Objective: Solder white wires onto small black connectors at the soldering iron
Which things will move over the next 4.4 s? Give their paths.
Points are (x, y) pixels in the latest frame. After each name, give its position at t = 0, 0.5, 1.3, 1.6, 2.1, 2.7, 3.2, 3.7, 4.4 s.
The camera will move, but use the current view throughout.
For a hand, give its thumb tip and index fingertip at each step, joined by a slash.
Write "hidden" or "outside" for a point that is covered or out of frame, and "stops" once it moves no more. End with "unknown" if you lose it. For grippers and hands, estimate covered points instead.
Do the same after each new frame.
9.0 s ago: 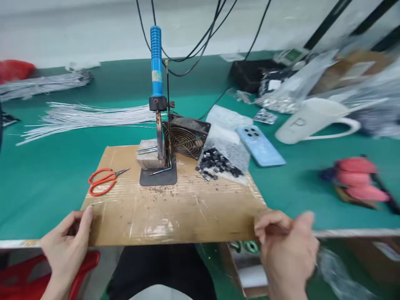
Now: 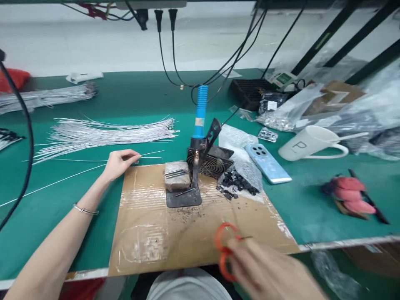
red-handled scissors: (249, 214) (308, 217) stops
pair of white wires: (112, 163) (98, 166) (120, 205) (128, 201) (122, 212) (145, 207) (128, 206) (127, 210) (131, 211)
thin solder wire: hidden hidden (235, 265) (241, 263) (243, 253) (247, 246) (226, 249) (227, 246) (228, 242)
left hand: (140, 157)/(140, 158) (132, 160)/(132, 164) (155, 222)/(159, 231) (153, 218)/(162, 218) (155, 221)/(166, 220) (137, 200)/(129, 211) (147, 208)/(153, 200) (191, 222)/(192, 234) (192, 223)/(194, 233)

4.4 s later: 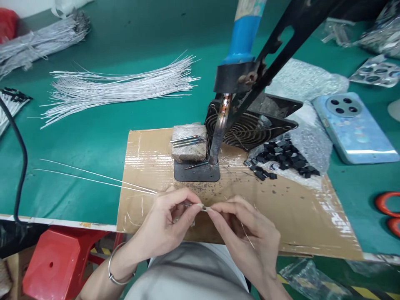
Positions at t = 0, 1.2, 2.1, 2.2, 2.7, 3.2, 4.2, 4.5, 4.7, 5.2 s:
pair of white wires: (124, 185) (121, 193) (120, 192) (120, 193) (119, 194) (118, 198) stops
thin solder wire: (248, 238) (257, 237) (256, 231) (256, 231) (257, 232) (255, 234) (256, 238) (256, 236) (255, 226) (254, 230)
right hand: (211, 210)/(210, 215) (210, 208)/(206, 210) (212, 207)/(206, 209) (212, 206)/(206, 209) (211, 204)/(207, 210) (211, 203)/(209, 209) (209, 204)/(205, 202) (210, 205)/(207, 204) (210, 207)/(207, 212) (211, 205)/(207, 205)

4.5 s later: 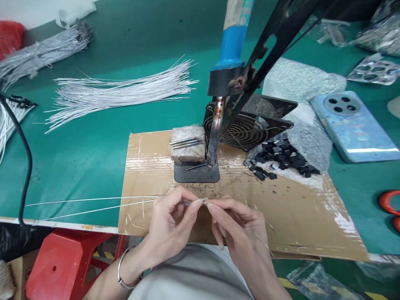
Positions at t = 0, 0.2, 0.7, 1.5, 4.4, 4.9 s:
pair of white wires: (119, 202) (119, 200) (118, 201) (105, 195) (72, 164) (72, 164)
small bunch of white wires: hidden hidden hidden hidden (112, 85) (60, 55)
thin solder wire: (256, 236) (255, 226) (254, 230) hidden hidden hidden
left hand: (197, 201)/(197, 211) (198, 205)/(197, 214) (198, 203)/(197, 212) (180, 192)/(181, 197) (119, 78)/(122, 84) (68, 34)/(78, 47)
right hand: (210, 206)/(207, 205) (209, 208)/(207, 212) (211, 205)/(207, 206) (288, 198)/(249, 192) unknown

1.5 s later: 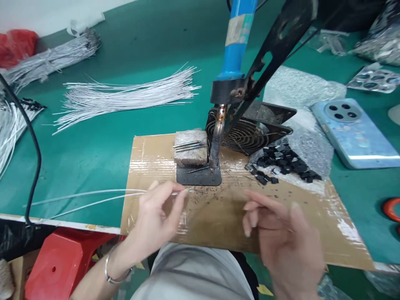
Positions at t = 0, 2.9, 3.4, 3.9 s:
pair of white wires: (109, 195) (80, 163) stops
small bunch of white wires: hidden (119, 90) (75, 63) (118, 195)
left hand: (182, 193)/(184, 199) (127, 84)/(129, 89) (84, 45)/(92, 56) (118, 191)/(118, 200)

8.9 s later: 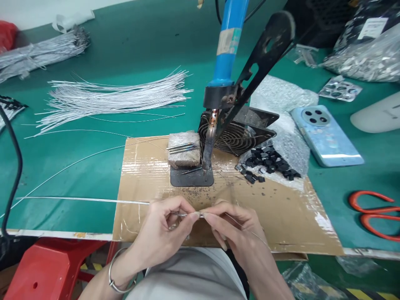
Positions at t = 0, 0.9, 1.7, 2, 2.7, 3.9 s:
small bunch of white wires: (116, 201) (116, 202) (116, 203) (116, 206) (113, 212) (114, 207)
left hand: (195, 213)/(192, 227) (196, 210)/(193, 222) (195, 210)/(193, 222) (196, 209)/(194, 222) (194, 206)/(192, 216) (194, 209)/(194, 220)

